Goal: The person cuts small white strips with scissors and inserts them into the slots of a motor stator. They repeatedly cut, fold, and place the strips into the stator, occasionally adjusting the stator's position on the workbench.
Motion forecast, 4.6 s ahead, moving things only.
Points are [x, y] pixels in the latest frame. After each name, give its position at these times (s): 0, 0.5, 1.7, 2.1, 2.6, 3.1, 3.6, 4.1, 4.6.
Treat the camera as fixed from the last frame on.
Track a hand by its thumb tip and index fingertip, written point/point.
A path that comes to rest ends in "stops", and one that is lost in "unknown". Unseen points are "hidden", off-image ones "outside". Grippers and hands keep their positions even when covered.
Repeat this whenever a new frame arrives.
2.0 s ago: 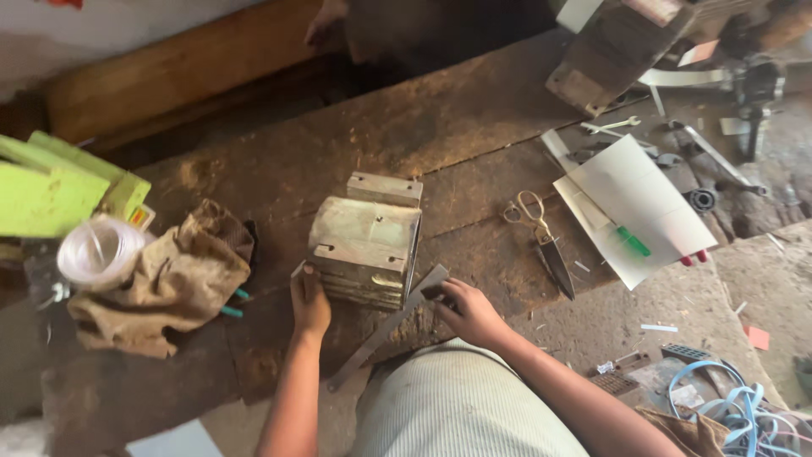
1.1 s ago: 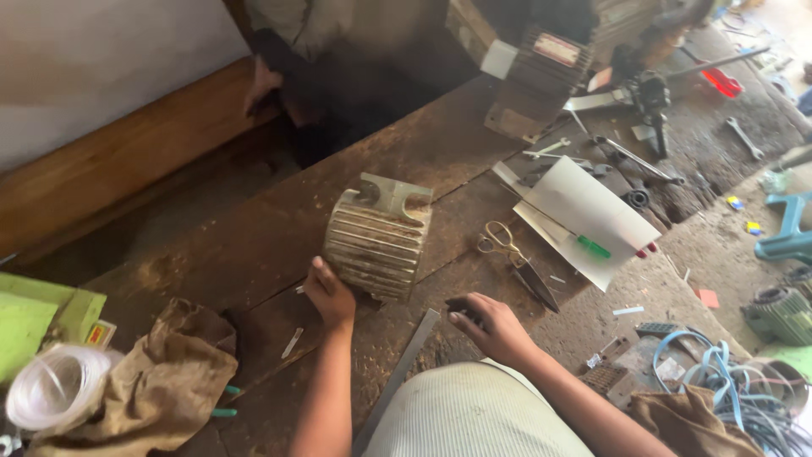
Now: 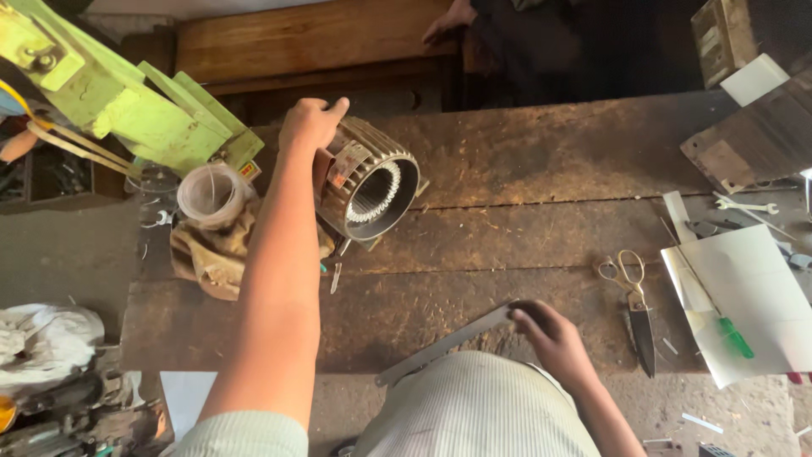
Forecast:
pale finned stator with white slot liners: [368, 180] [373, 181] [382, 222] stops
heavy metal pipe wrench: outside outside outside outside outside outside outside outside [793, 191]
left hand: [345, 101]/[326, 108] [345, 107]/[333, 123] [612, 341]/[600, 307] [618, 340]/[611, 299] [707, 309]/[707, 282] outside [769, 197]/[797, 165] [780, 215]/[799, 164] [771, 189]/[722, 169]
right hand: [517, 314]/[510, 305] [569, 355]/[570, 344] [752, 346]/[759, 330] [739, 356]/[744, 338] outside outside outside outside outside

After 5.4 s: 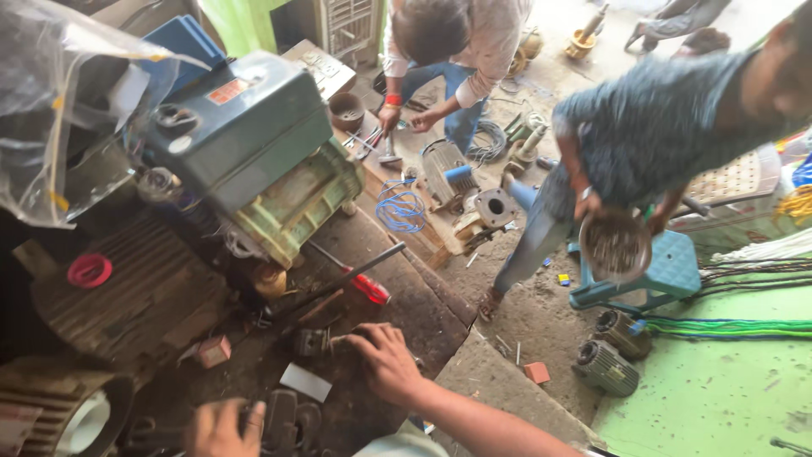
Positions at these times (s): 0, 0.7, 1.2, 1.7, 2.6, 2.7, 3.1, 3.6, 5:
large rusty brown finned motor housing: [129, 298] [129, 298] [129, 298] [129, 298] [129, 298] [129, 298] [129, 298] [129, 298] [159, 278]
small dark motor with red and white label: [57, 409] [57, 409] [57, 409] [57, 409] [57, 409] [57, 409] [57, 409] outside [24, 452]
red plastic cap: [89, 270] [89, 270] [89, 270] [101, 267] [112, 341] [118, 342] outside [13, 429] [131, 329]
left hand: [264, 405]/[239, 392] [286, 390]/[265, 387] [133, 357]/[104, 361] [128, 266]/[74, 247] [92, 337]/[106, 328] [99, 336]/[118, 335] outside [41, 409]/[2, 399] [106, 328]/[144, 322]
right hand: [365, 360]/[346, 336] [346, 377]/[332, 349] [285, 356]/[279, 330] [196, 273]/[213, 234] [286, 296]/[314, 267] [288, 296]/[312, 264] [255, 357]/[259, 338] [238, 274]/[251, 240] [234, 261]/[244, 241]

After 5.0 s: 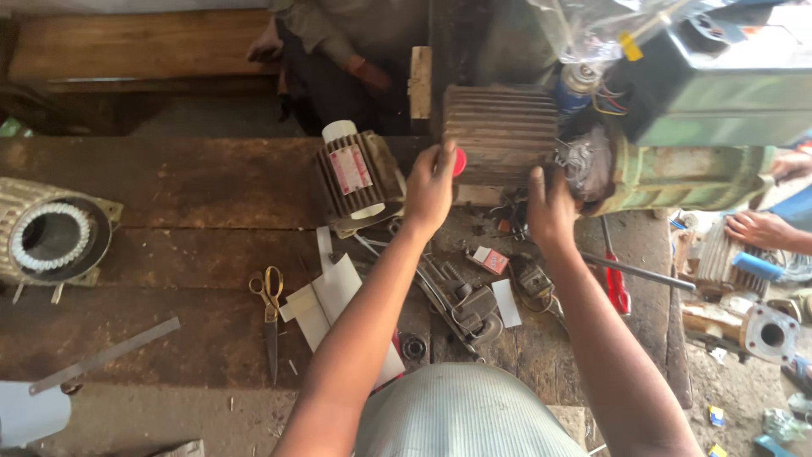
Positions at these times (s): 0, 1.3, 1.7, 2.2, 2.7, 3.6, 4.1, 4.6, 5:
large rusty brown finned motor housing: [500, 142] [478, 198] [483, 199] [481, 206] [504, 252] [509, 305] [425, 357] [250, 378] [190, 357]
red plastic cap: [457, 161] [517, 306] stops
left hand: [455, 149]/[458, 162] [444, 199]/[450, 220] [430, 169]/[433, 180] [439, 186]/[458, 195] [445, 247]/[473, 255] [457, 333]/[461, 315] [361, 407]/[381, 388] [194, 414]/[228, 393] [128, 365]/[186, 343]
right hand: [537, 171]/[550, 163] [552, 238]/[560, 224] [518, 137]/[494, 172] [510, 166]/[505, 176] [565, 225]/[532, 252] [559, 324]/[564, 306] [499, 374]/[484, 345] [299, 355]/[311, 351] [208, 308]/[214, 327]

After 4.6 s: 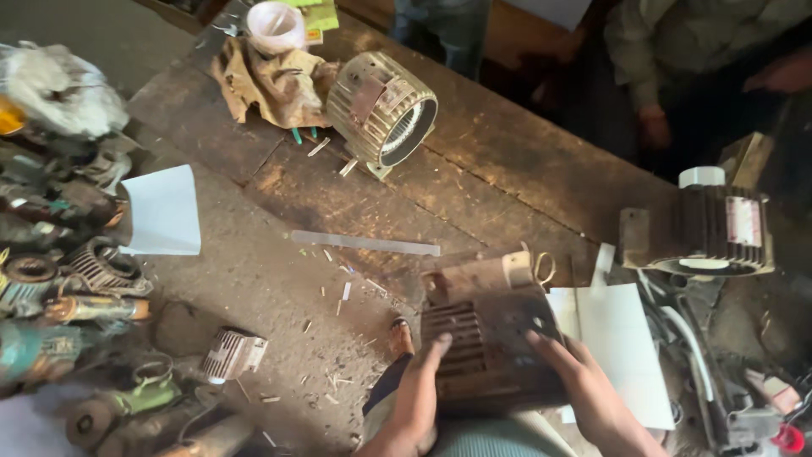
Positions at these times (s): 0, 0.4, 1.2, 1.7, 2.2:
large rusty brown finned motor housing: [492, 340] [467, 293] [443, 245] [451, 247] [454, 254]
steel ruler: [365, 242] [365, 242] [365, 242] [350, 239] [332, 232]
brass-handled scissors: [543, 270] [543, 270] [531, 294] [551, 295] [529, 293]
left hand: [438, 342]/[448, 338] [428, 269]/[444, 274] [393, 222]/[394, 227] [327, 238]/[295, 226] [264, 214]/[263, 218]
right hand: [550, 347]/[538, 347] [507, 260]/[485, 277] [495, 330]/[505, 307] [549, 316]/[567, 295] [463, 234]/[477, 208]

